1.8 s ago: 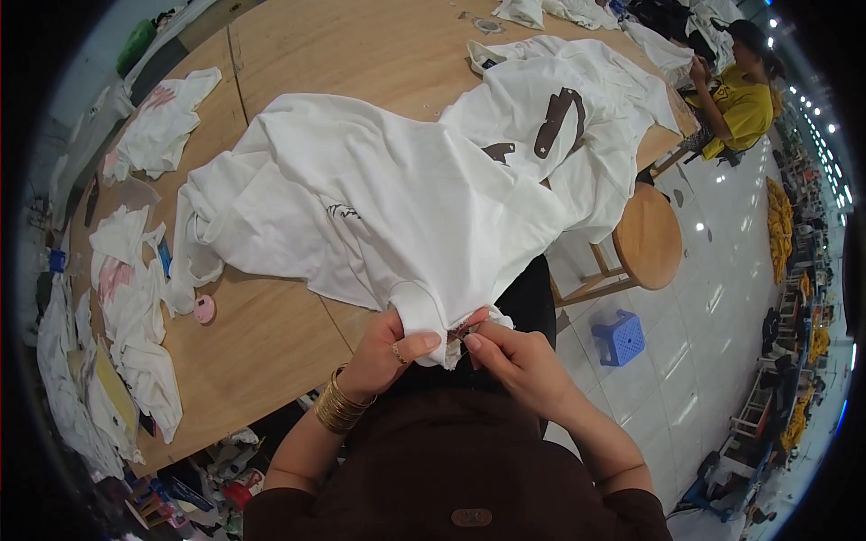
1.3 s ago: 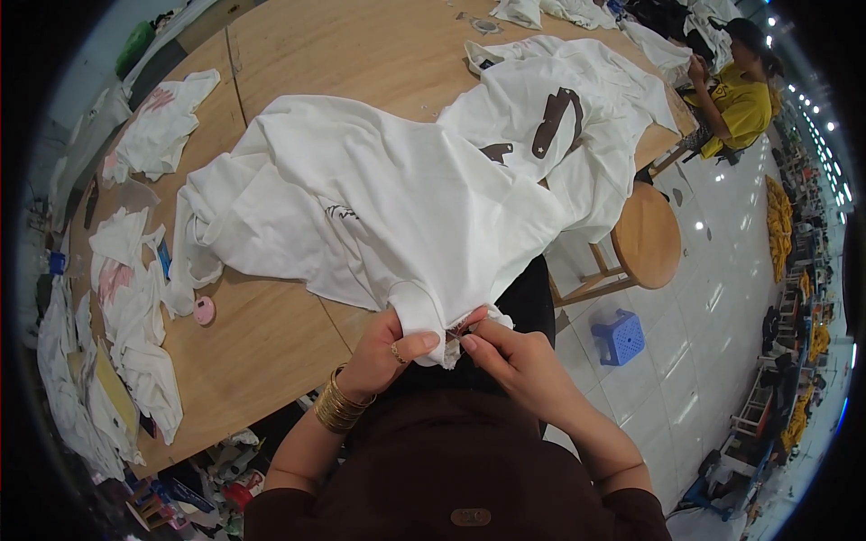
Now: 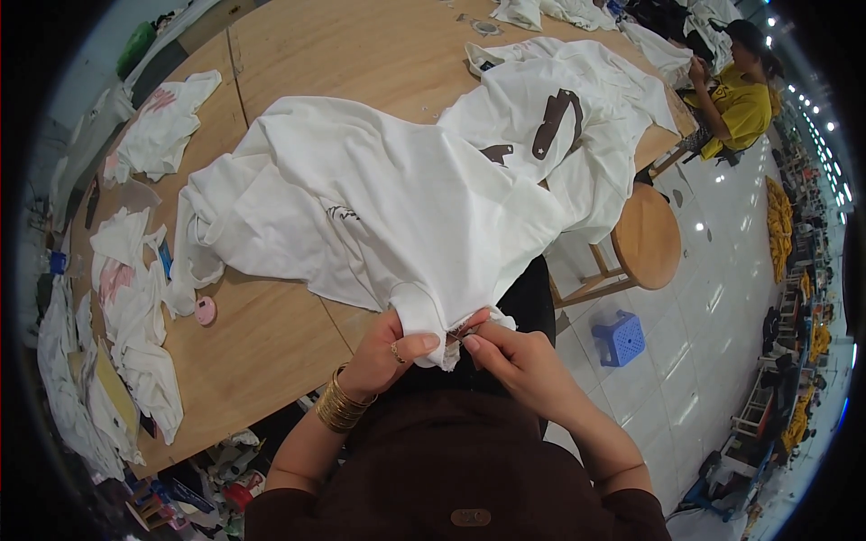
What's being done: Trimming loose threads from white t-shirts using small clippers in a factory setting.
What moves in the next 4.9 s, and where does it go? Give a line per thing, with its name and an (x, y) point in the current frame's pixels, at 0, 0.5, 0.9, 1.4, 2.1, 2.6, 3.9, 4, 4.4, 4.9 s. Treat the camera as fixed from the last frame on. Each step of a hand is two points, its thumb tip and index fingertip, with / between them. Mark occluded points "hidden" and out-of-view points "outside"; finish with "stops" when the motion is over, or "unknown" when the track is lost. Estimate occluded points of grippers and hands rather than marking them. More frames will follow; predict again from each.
left hand: (434, 337)/(453, 303) (428, 336)/(452, 295) (427, 339)/(454, 294) (423, 342)/(441, 307) (422, 342)/(443, 309) (424, 344)/(446, 302) (436, 344)/(448, 319) (438, 342)/(447, 326) (434, 345)/(452, 312) (436, 341)/(449, 320)

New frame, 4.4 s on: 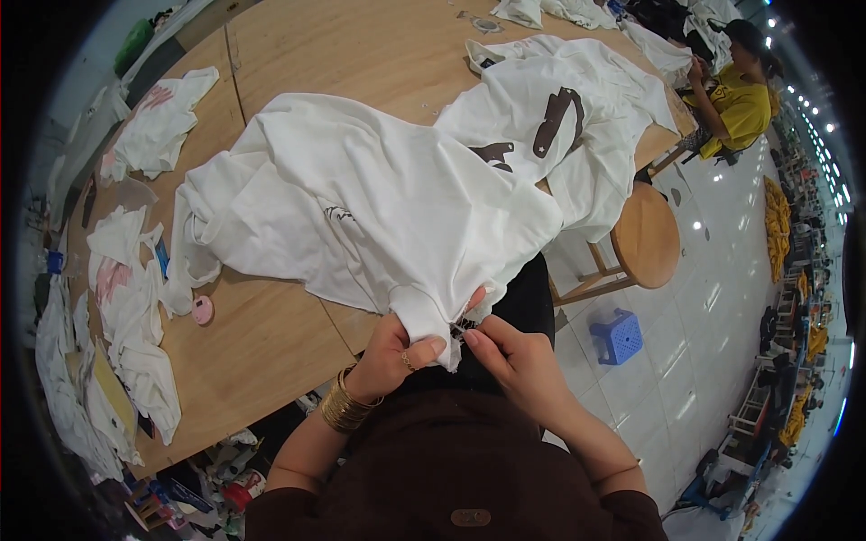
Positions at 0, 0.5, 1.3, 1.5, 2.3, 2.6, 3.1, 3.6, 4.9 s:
small blue-handled thread clippers: (464, 331) (463, 334) (479, 312) (471, 334) (466, 332) (468, 330) (468, 329) (466, 333) (458, 334)
right hand: (467, 339)/(485, 348) (468, 343)/(484, 350) (480, 323)/(492, 329) (478, 338)/(490, 345) (471, 336)/(481, 351) (470, 336)/(480, 353) (471, 332)/(481, 350) (468, 340)/(476, 354) (464, 341)/(479, 351)

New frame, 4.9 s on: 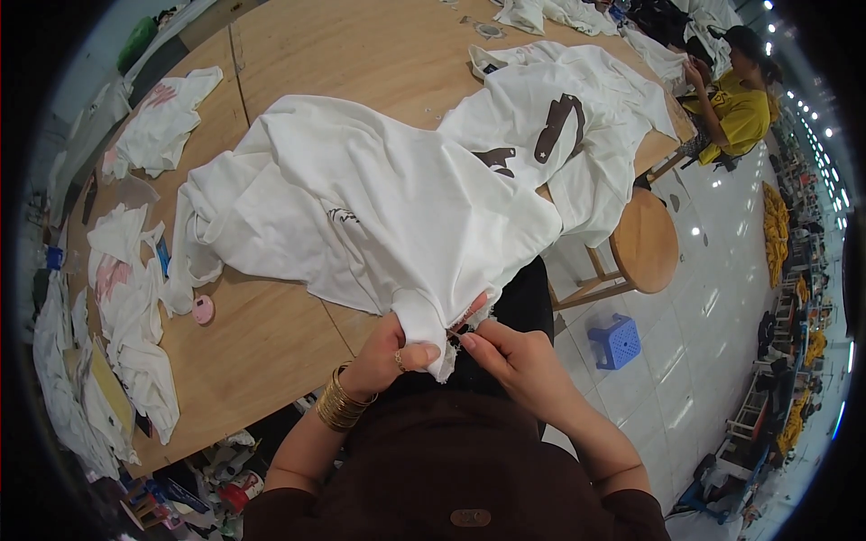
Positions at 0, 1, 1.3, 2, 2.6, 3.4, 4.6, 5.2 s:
white t-shirt with small black lettering: (386, 214) (383, 215) (386, 211) (411, 213) (409, 215) (404, 215) (389, 216) (390, 215)
small blue-handled thread clippers: (460, 335) (457, 334) (498, 319) (459, 301) (489, 299) (508, 321) (468, 337) (468, 338)
left hand: (431, 348)/(444, 320) (433, 348)/(444, 312) (429, 339)/(448, 299) (409, 304)/(415, 291) (397, 308)/(407, 294) (453, 330)/(466, 299) (443, 338)/(459, 313) (437, 340)/(453, 302)
right hand: (466, 342)/(480, 352) (464, 342)/(484, 350) (473, 334)/(489, 306) (456, 322)/(469, 293) (485, 314)/(494, 292) (515, 329)/(498, 319) (477, 337)/(482, 372) (474, 338)/(477, 372)

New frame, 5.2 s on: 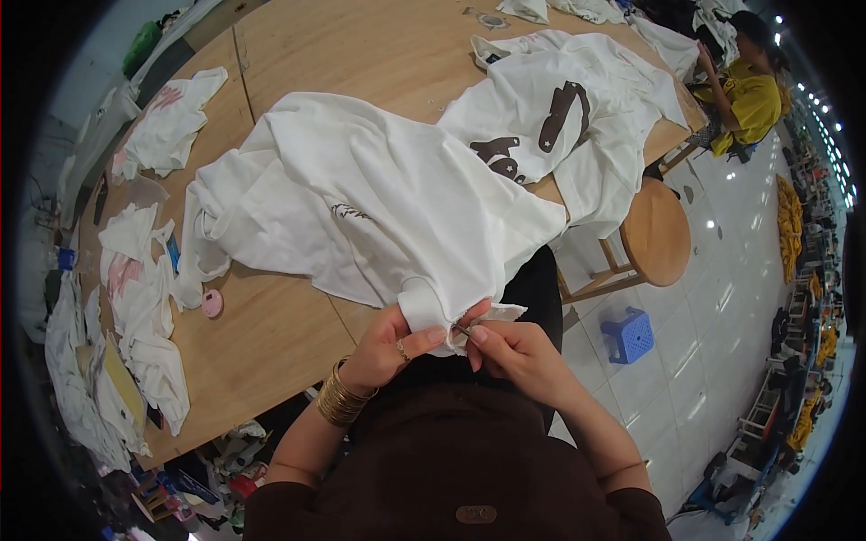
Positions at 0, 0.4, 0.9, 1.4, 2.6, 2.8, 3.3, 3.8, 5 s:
left hand: (436, 332)/(454, 294) (435, 334)/(454, 307) (434, 336)/(456, 307) (432, 335)/(456, 305) (434, 336)/(452, 320) (432, 335)/(450, 321) (425, 342)/(460, 289) (427, 339)/(456, 307) (425, 343)/(456, 300)

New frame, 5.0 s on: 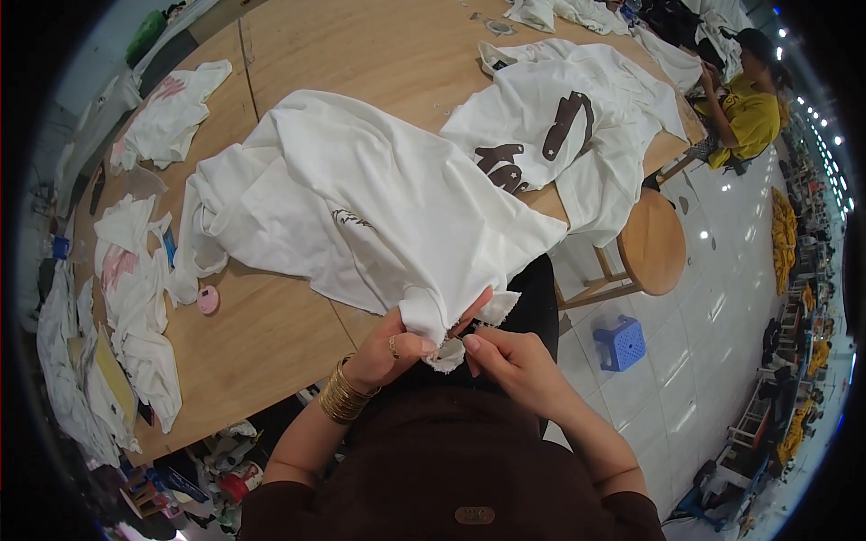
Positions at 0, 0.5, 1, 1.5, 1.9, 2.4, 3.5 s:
small blue-handled thread clippers: (463, 338) (463, 338) (490, 342) (499, 326) (508, 311) (502, 314) (450, 343)
left hand: (429, 346)/(459, 305) (430, 347)/(467, 301) (431, 336)/(453, 308) (440, 302)/(453, 304) (443, 330)/(458, 325) (427, 325)/(447, 300) (420, 338)/(440, 308)
right hand: (468, 339)/(480, 365) (466, 338)/(479, 365) (470, 344)/(481, 337) (483, 330)/(486, 309) (485, 320)/(497, 291) (478, 317)/(488, 292) (460, 342)/(453, 365)

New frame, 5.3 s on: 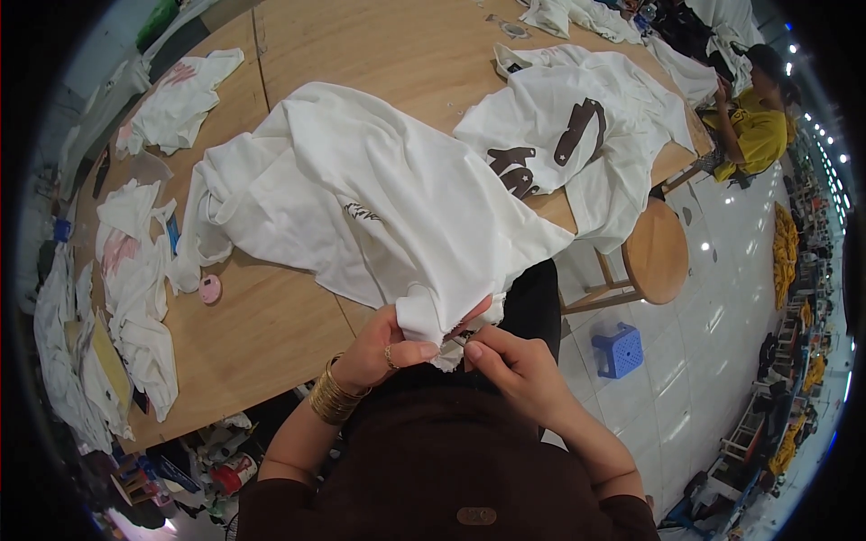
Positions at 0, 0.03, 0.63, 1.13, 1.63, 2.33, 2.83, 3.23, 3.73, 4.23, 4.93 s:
white t-shirt with small black lettering: (394, 206) (394, 206) (393, 205) (394, 205) (392, 207) (393, 207) (399, 209) (413, 212) (428, 215) (428, 217) (417, 214)
small blue-handled thread clippers: (461, 342) (461, 342) (459, 342) (463, 343) (463, 340) (459, 344) (468, 346) (451, 323) (455, 308) (477, 317) (486, 342)
left hand: (430, 350)/(449, 313) (430, 350)/(449, 312) (432, 350)/(450, 315) (433, 350)/(450, 317) (429, 351)/(446, 318) (428, 353)/(445, 318) (429, 346)/(445, 307) (395, 298)/(402, 285) (414, 307)/(419, 294) (414, 301)/(420, 286) (421, 317)/(423, 294)
right hand: (469, 349)/(467, 346) (468, 350)/(466, 347) (467, 347)/(465, 346) (469, 348)/(468, 347) (469, 345)/(466, 343) (464, 348)/(459, 346) (463, 357)/(466, 342) (443, 338)/(457, 310) (450, 331)/(465, 299) (461, 331)/(476, 297) (474, 357)/(480, 319)

